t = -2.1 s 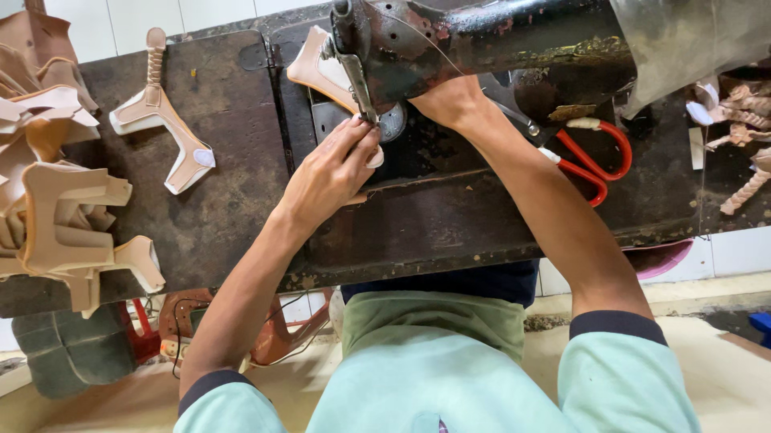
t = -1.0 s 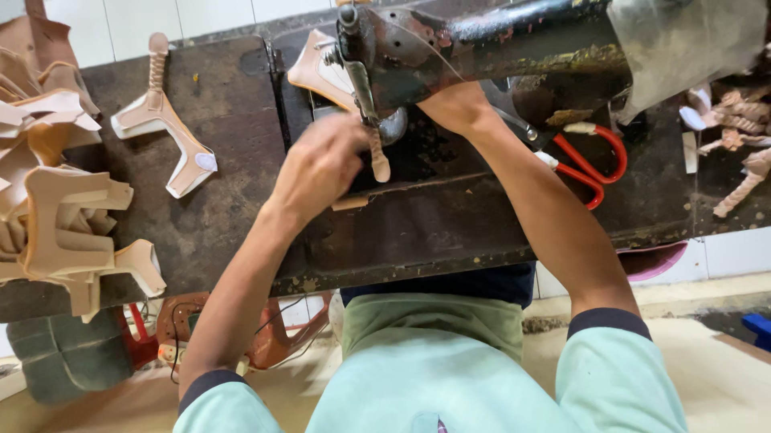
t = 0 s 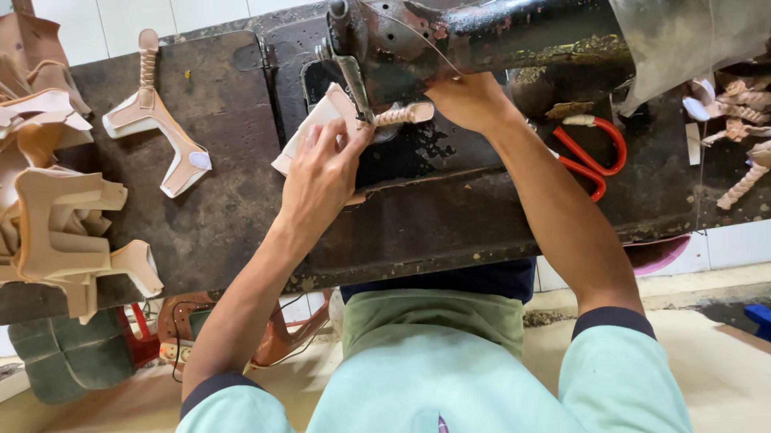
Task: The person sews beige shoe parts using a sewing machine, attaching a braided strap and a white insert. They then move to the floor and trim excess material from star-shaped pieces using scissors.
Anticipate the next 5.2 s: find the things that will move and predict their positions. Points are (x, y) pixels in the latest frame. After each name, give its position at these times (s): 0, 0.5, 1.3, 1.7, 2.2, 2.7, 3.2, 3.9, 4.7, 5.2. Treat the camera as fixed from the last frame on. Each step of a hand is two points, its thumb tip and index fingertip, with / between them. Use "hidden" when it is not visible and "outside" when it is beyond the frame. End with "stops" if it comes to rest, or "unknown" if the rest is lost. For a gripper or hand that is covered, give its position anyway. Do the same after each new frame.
beige shoe upper with braided strap: (328, 118) (349, 130) (349, 133) (353, 132) (402, 159) (398, 158) (396, 143) (371, 180) (352, 165) (338, 163)
left hand: (348, 156)/(368, 124) (348, 127)/(343, 104) (346, 131)/(343, 117) (349, 130)/(344, 120) (368, 139)/(343, 128) (365, 137)/(345, 115) (361, 124)/(335, 112) (332, 175)/(320, 187) (320, 108)/(269, 94) (301, 129)/(303, 111)
right hand: (428, 85)/(427, 86) (428, 84)/(429, 88) (432, 78)/(425, 82) (428, 75)/(421, 65) (408, 82)/(401, 78) (686, 63)/(694, 44) outside (480, 108)/(468, 88) (430, 148)/(442, 139) (324, 121)/(318, 102)

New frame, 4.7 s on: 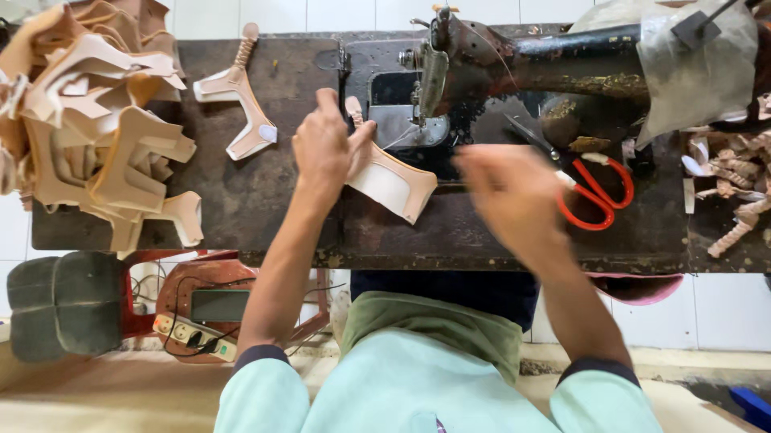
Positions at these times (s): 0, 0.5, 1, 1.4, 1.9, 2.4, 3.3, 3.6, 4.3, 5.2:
beige shoe upper with braided strap: (385, 178) (380, 168) (398, 161) (391, 166) (398, 161) (365, 119) (368, 143) (367, 141) (364, 125) (383, 96)
small white oval tab: hidden (366, 114) (510, 134) (466, 177) (467, 182) (477, 169) (428, 153) (430, 147) (425, 138) (421, 142)
left hand: (369, 123)/(329, 103) (356, 133)/(360, 119) (348, 124)/(340, 109) (346, 107)/(347, 81) (347, 114)/(350, 94) (415, 169)/(410, 148) (426, 184)/(417, 170) (419, 182)/(427, 145) (413, 175)/(425, 135) (392, 158)/(406, 145)
right hand: (466, 166)/(478, 160) (376, 130)/(376, 113) (511, 133)/(523, 133) (474, 181)/(482, 161) (475, 186)/(474, 176) (486, 174)/(487, 167) (440, 149)/(449, 148) (445, 154)/(458, 152) (760, 75)/outside (465, 110)/(461, 86)

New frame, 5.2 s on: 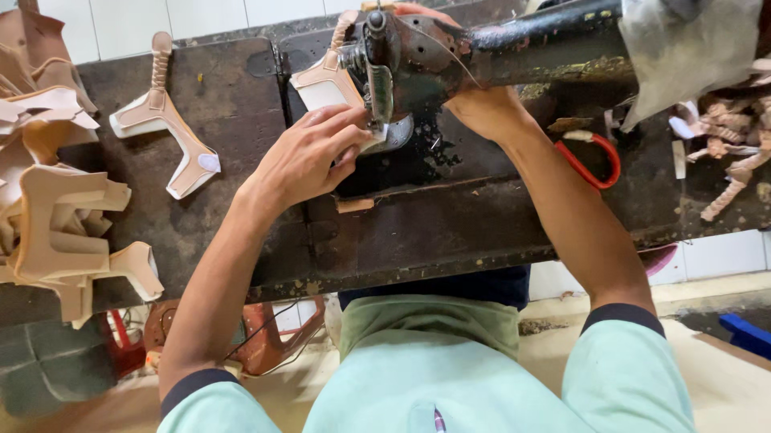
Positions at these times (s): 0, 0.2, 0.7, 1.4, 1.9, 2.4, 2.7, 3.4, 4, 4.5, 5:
beige shoe upper with braided strap: (328, 87) (319, 94) (321, 155) (378, 167) (381, 173) (425, 148) (405, 120) (353, 96) (318, 113) (309, 127) (376, 158)
left hand: (352, 154)/(364, 137) (354, 164)/(364, 138) (399, 186)/(375, 147) (351, 146)/(351, 153) (347, 152)/(350, 118) (356, 161)/(355, 118) (359, 163)/(354, 132) (364, 142)/(358, 112) (369, 158)/(364, 142) (381, 164)/(362, 140) (386, 163)/(362, 138)
right hand: (423, 86)/(415, 58) (431, 104)/(433, 102) (422, 115)/(420, 106) (414, 95)/(405, 80) (414, 107)/(409, 100) (415, 122)/(420, 125) (425, 122)/(404, 110) (424, 96)/(425, 100) (417, 96)/(417, 102) (411, 90)/(410, 100) (409, 93)/(409, 99)

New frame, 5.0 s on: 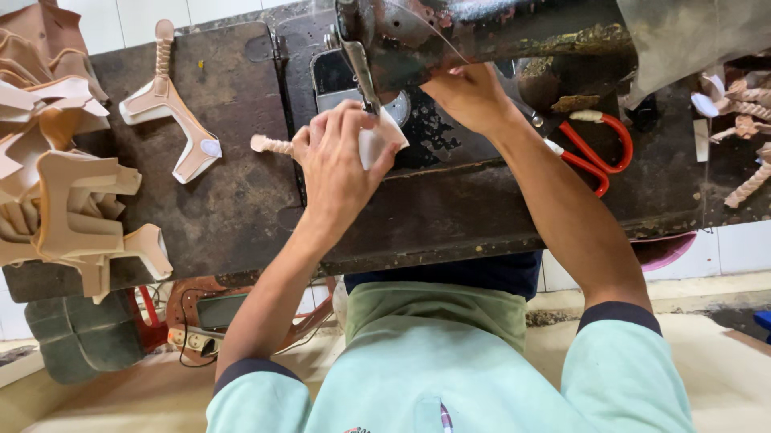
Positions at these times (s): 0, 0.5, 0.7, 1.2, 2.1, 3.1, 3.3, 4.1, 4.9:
beige shoe upper with braided strap: (371, 142) (347, 110) (346, 103) (308, 66) (292, 73) stops
red-handled scissors: (571, 141) (571, 141) (571, 141) (571, 141) (512, 150) (590, 169) (653, 210) outside outside
left hand: (393, 149)/(368, 123) (368, 129)/(349, 88) (364, 123)/(349, 78) (365, 109)/(346, 69) (353, 184)/(312, 137) (421, 209)/(351, 192) (417, 205)/(346, 190) (435, 198)/(402, 181) (511, 240)/(448, 222)
right hand: (417, 75)/(418, 82) (446, 105)/(445, 81) (641, 74)/(673, 33) outside (560, 150)/(565, 133) (555, 141)/(494, 188) (588, 180)/(530, 226) outside/(767, 181) outside

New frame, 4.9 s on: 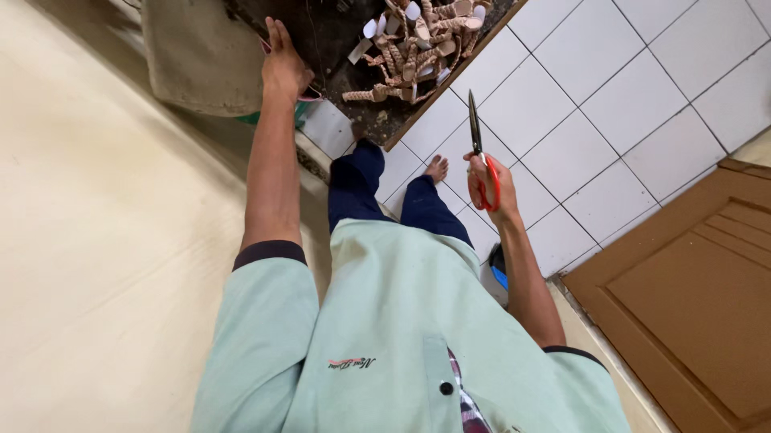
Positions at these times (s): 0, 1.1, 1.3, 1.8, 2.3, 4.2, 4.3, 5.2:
red-handled scissors: (481, 162) (493, 128) (515, 88) outside outside outside outside outside
left hand: (309, 62)/outside (289, 64)/(268, 22) (376, 64)/(375, 48) outside outside outside unknown
right hand: (474, 154)/(464, 160) (486, 126)/(477, 133) (503, 85)/(498, 92) outside outside outside outside outside

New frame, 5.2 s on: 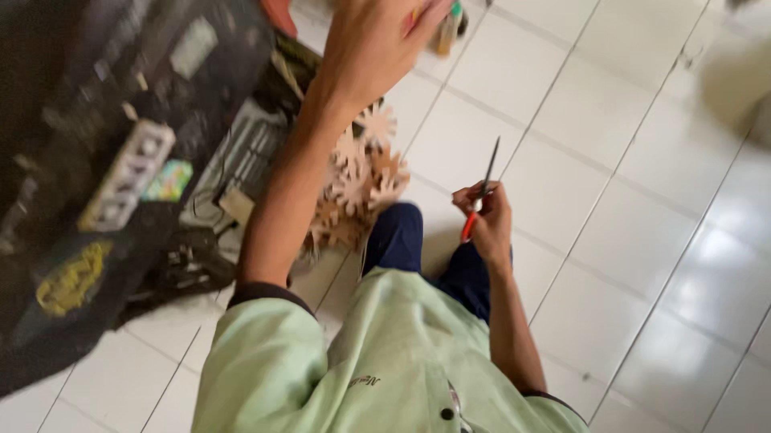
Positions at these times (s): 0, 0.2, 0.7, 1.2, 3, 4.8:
red-handled scissors: (478, 202) (481, 230) (401, 223) (471, 247) (459, 267) (502, 290)
bunch of star-shaped beige pieces: (359, 174) (359, 174) (346, 184) (396, 215) (409, 213) (409, 213)
left hand: (403, 62)/(407, 51) (332, 187)/(321, 172) (332, 220)/(312, 197) (409, 268)/(401, 249) unknown
right hand: (461, 198)/(473, 193) (463, 223)/(475, 221) (383, 214)/(396, 211) (459, 233)/(472, 239) (450, 265)/(468, 263) (489, 276)/(507, 274)

